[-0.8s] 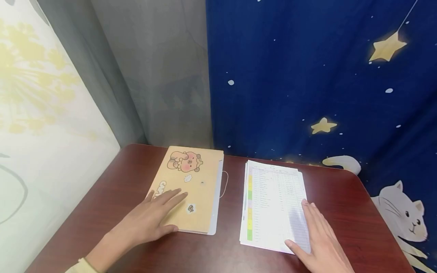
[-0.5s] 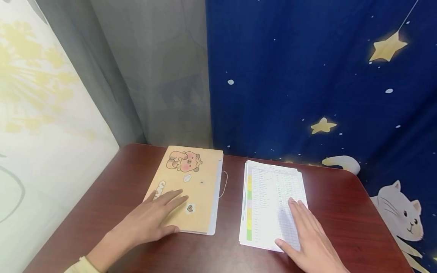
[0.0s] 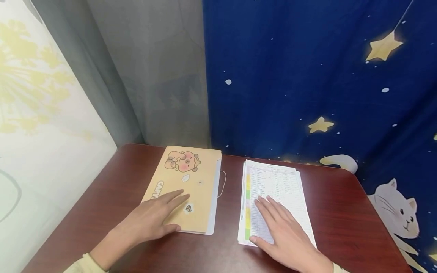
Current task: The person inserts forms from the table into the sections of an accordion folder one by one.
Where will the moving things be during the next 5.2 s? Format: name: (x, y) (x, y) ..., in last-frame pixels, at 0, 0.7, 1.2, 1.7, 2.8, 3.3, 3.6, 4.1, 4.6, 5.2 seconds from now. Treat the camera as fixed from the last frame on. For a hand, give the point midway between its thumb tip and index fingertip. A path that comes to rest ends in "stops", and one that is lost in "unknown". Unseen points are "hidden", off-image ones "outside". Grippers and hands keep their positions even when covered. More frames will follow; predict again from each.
left hand: (179, 213) (183, 218) (192, 217) (194, 220) (192, 223) (186, 214) (182, 207) (176, 204) (173, 202) (170, 200)
right hand: (249, 220) (220, 221) (209, 219) (208, 219) (209, 223) (209, 222) (209, 222) (209, 220) (210, 224) (244, 223)

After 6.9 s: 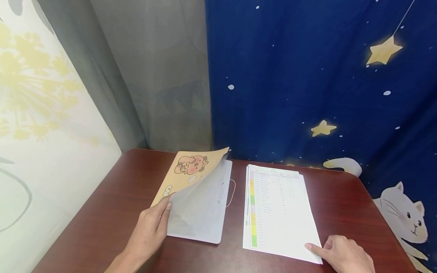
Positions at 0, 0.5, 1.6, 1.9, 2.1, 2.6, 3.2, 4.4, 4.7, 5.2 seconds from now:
form with yellow and green stripe: (281, 212) (286, 215) (288, 211) (288, 206) (283, 200) (265, 198) (253, 194) (236, 185) (231, 185) (223, 186)
right hand: (314, 256) (315, 253) (312, 244) (311, 239) (308, 236) (290, 233) (277, 225) (252, 211) (246, 211) (235, 208)

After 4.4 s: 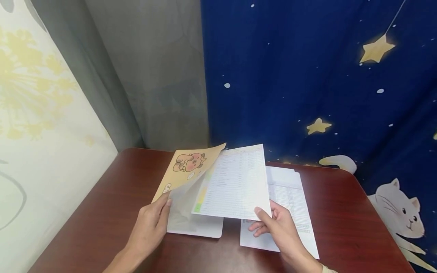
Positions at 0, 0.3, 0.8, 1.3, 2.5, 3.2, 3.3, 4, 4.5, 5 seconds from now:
form with yellow and green stripe: (234, 182) (228, 182) (221, 183) (214, 185) (208, 190) (205, 188) (203, 188) (198, 192) stops
right hand: (249, 208) (243, 207) (232, 204) (225, 207) (210, 206) (205, 205) (204, 205) (196, 208) (196, 212) (197, 212)

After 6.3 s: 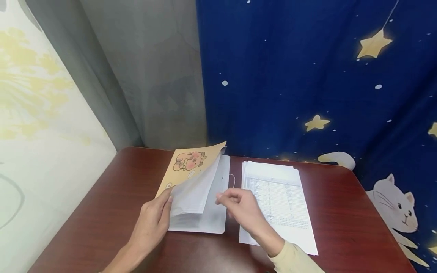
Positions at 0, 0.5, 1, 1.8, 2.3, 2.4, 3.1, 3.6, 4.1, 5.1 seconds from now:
form with gray printed table: (276, 204) (276, 204) (276, 204) (276, 204) (276, 204) (276, 204) (275, 204) (275, 203) (273, 199) (254, 184)
right hand: (213, 200) (246, 192) (276, 203) (304, 224) (303, 231) (304, 231) (303, 232) (302, 234) (299, 228) (279, 207)

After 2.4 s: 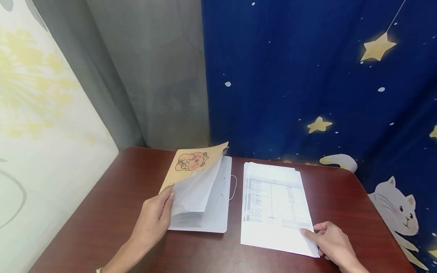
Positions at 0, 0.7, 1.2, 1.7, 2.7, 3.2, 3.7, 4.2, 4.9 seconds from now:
form with gray printed table: (277, 206) (278, 205) (278, 204) (275, 200) (257, 185) (245, 182) (233, 181) (225, 179) (216, 182)
right hand: (306, 232) (305, 234) (304, 235) (301, 229) (281, 208) (269, 203) (257, 201) (248, 199) (235, 198)

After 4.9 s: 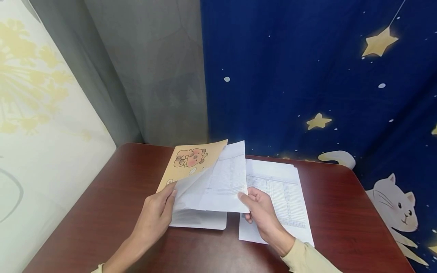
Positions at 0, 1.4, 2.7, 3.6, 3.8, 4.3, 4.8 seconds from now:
form with gray printed table: (214, 180) (204, 186) (197, 189) stops
right hand: (233, 195) (212, 196) (200, 200) (206, 196) (210, 196) (226, 214) (259, 222)

